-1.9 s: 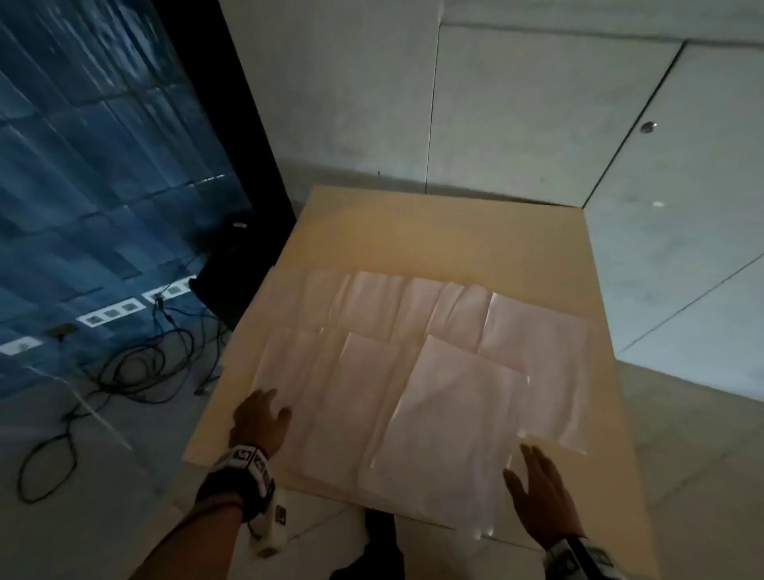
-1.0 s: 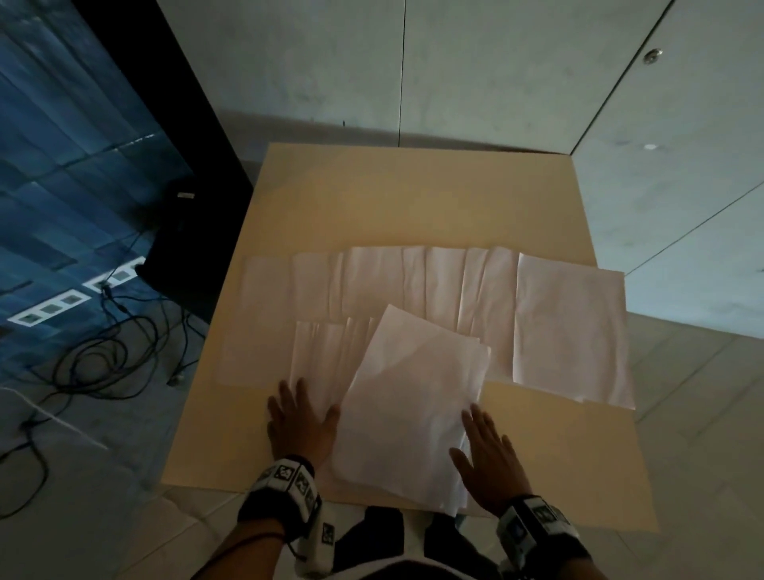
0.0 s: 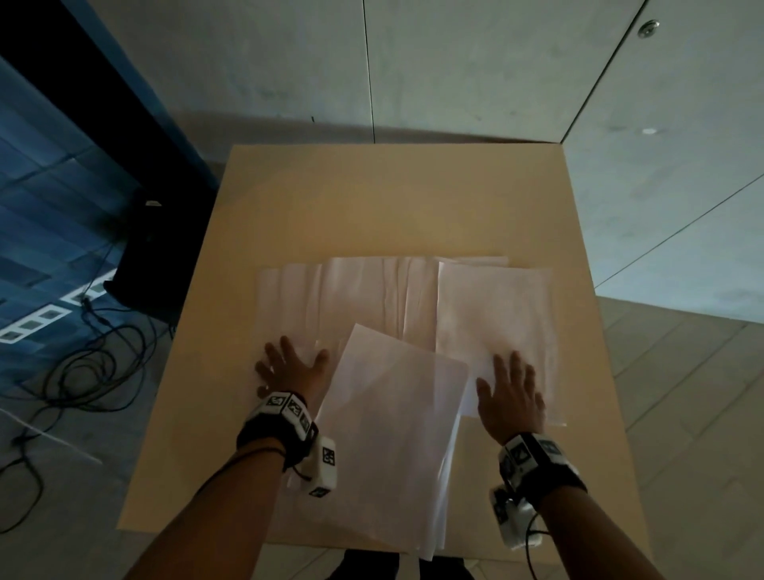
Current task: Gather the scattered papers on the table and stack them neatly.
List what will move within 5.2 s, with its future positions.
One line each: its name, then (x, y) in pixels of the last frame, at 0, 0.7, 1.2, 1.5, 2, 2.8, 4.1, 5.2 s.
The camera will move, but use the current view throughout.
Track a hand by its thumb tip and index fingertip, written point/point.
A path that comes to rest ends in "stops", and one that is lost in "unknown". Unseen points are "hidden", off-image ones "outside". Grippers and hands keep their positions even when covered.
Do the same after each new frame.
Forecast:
white paper sheets: (394, 377) (394, 379) (390, 394) (391, 398) (394, 399) (391, 399) (404, 389) (415, 405)
left hand: (325, 350)/(284, 339) (333, 342)/(296, 325) (340, 390)/(285, 362) (340, 428)/(288, 396) (345, 438)/(306, 401) (338, 384)/(305, 355) (330, 374)/(295, 361) (352, 423)/(319, 398)
right hand: (482, 379)/(501, 354) (480, 371)/(501, 350) (458, 402)/(488, 379) (444, 451)/(472, 415) (447, 436)/(468, 403) (448, 398)/(475, 375) (479, 382)/(499, 365) (479, 422)/(504, 401)

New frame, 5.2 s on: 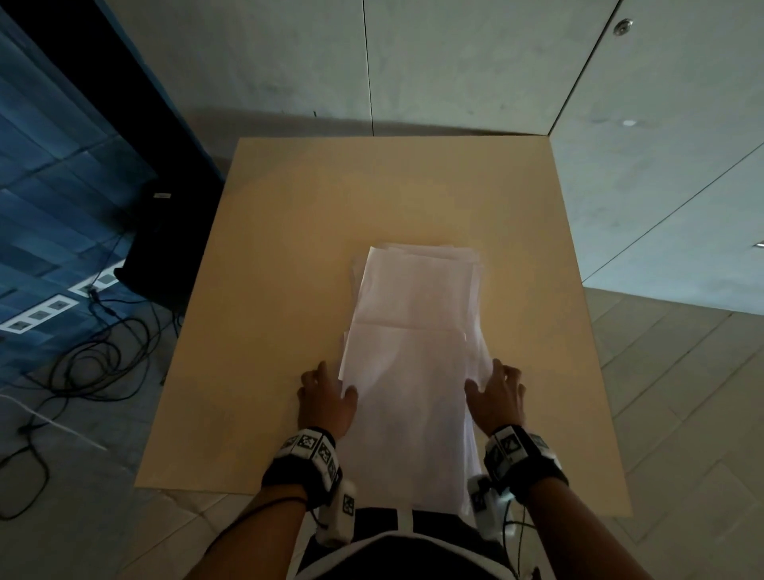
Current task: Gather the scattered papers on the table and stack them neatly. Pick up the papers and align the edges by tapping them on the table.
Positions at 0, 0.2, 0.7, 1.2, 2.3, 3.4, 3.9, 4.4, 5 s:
white paper sheets: (412, 371) (417, 371) (424, 368) (428, 355) (429, 359) (424, 350) (421, 346) (425, 350) (428, 343)
left hand: (354, 386)/(323, 365) (372, 385)/(347, 370) (368, 358)/(346, 348) (406, 321)/(372, 296) (387, 368)/(356, 354) (387, 363)/(361, 345) (387, 366)/(362, 348) (387, 365)/(360, 346) (386, 363)/(362, 341)
right hand: (471, 384)/(494, 366) (466, 376)/(483, 367) (481, 358)/(498, 349) (470, 334)/(478, 313) (479, 361)/(494, 353) (449, 345)/(467, 342) (441, 349)/(448, 338) (460, 345)/(481, 320) (453, 348)/(451, 335)

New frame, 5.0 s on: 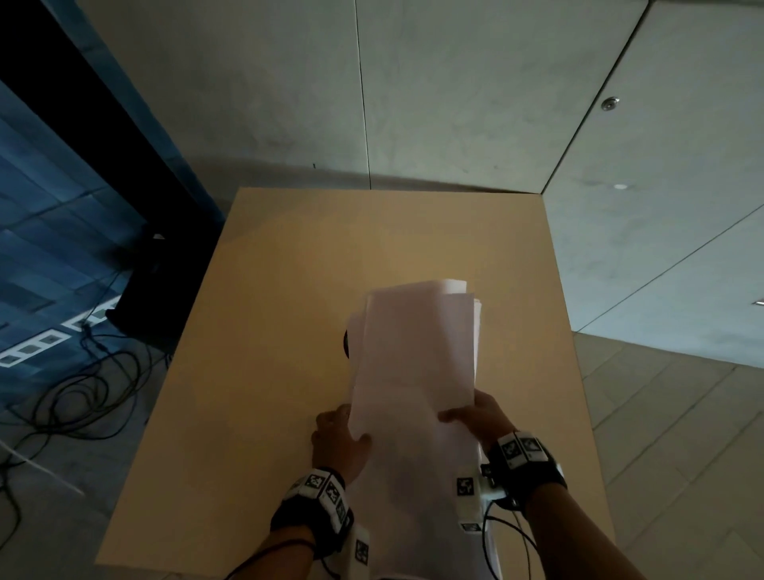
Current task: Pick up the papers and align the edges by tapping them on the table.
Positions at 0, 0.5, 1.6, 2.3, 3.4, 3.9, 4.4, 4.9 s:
white paper sheets: (414, 413) (427, 360) (428, 317) (420, 332) (423, 336) (419, 341) (421, 356) (411, 366)
left hand: (370, 433)/(347, 406) (365, 396)/(358, 387) (366, 378)/(345, 347) (366, 386)/(345, 349) (355, 363)/(338, 343) (353, 369)/(337, 360) (355, 384)/(346, 362) (359, 391)/(331, 350)
right hand: (440, 422)/(439, 405) (463, 393)/(458, 368) (473, 380)/(498, 355) (457, 394)/(482, 361) (475, 374)/(482, 356) (469, 373)/(464, 360) (474, 393)/(470, 377) (467, 397)/(484, 361)

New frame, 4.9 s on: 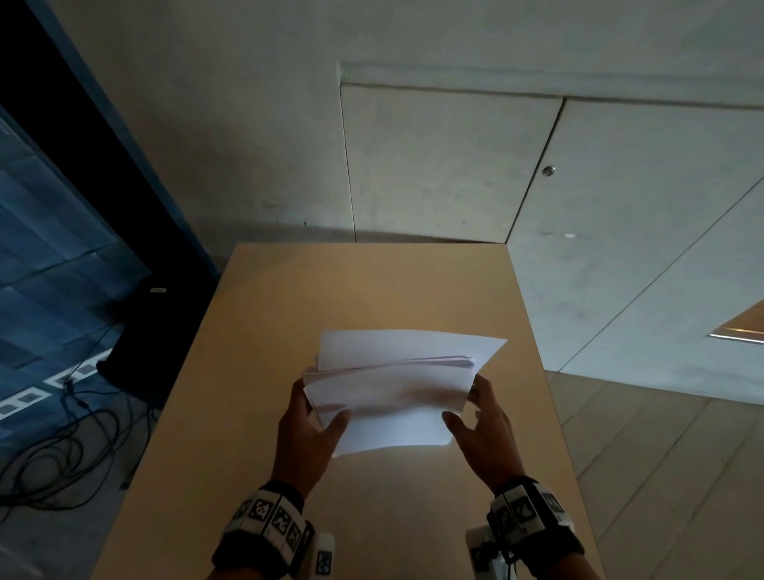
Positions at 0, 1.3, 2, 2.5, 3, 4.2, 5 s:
white paper sheets: (394, 389) (396, 379) (389, 400) (392, 399) (392, 397) (375, 413) (380, 386)
left hand: (348, 413)/(322, 376) (338, 402)/(325, 378) (342, 412)/(323, 379) (342, 414)/(325, 385) (339, 411)/(328, 387) (345, 378)/(369, 364) (301, 387)/(295, 366)
right hand: (446, 416)/(458, 382) (444, 397)/(447, 375) (442, 415)/(449, 387) (447, 408)/(453, 375) (446, 407)/(443, 388) (425, 401)/(436, 352) (444, 379)/(444, 371)

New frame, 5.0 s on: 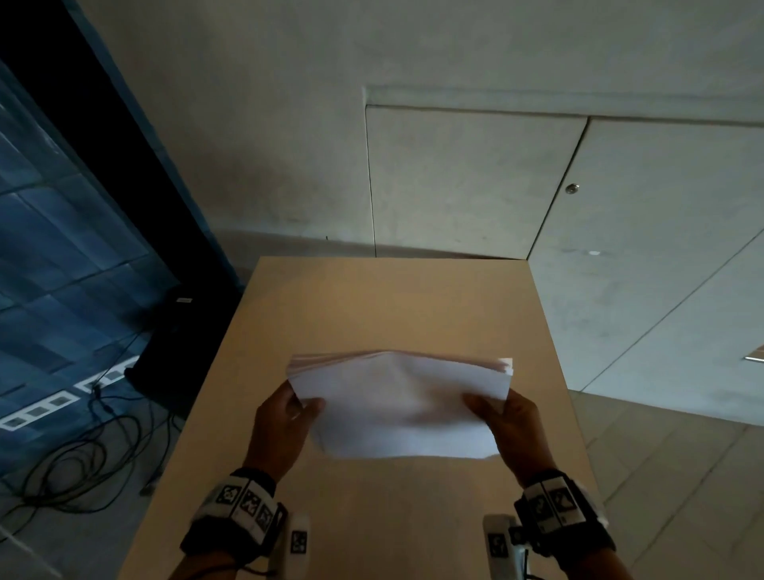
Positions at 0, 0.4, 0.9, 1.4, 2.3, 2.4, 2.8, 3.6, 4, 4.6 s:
white paper sheets: (402, 404) (385, 373) (382, 389) (389, 406) (371, 424) (372, 430) (386, 427) (387, 408) (382, 412) (386, 416)
left hand: (324, 402)/(319, 381) (307, 395)/(299, 391) (311, 411)/(306, 402) (315, 414)/(312, 404) (325, 374)/(336, 365) (335, 375)/(350, 367) (328, 388)/(343, 379) (334, 425)/(333, 407) (329, 392)/(327, 375) (341, 399)/(334, 388)
right hand: (468, 399)/(468, 391) (448, 395)/(450, 395) (447, 415)/(444, 424) (453, 422)/(455, 410) (465, 434)/(486, 396) (436, 424)/(450, 380) (435, 410)/(431, 410) (441, 430)/(434, 425) (428, 423)/(425, 413) (421, 419)/(436, 399)

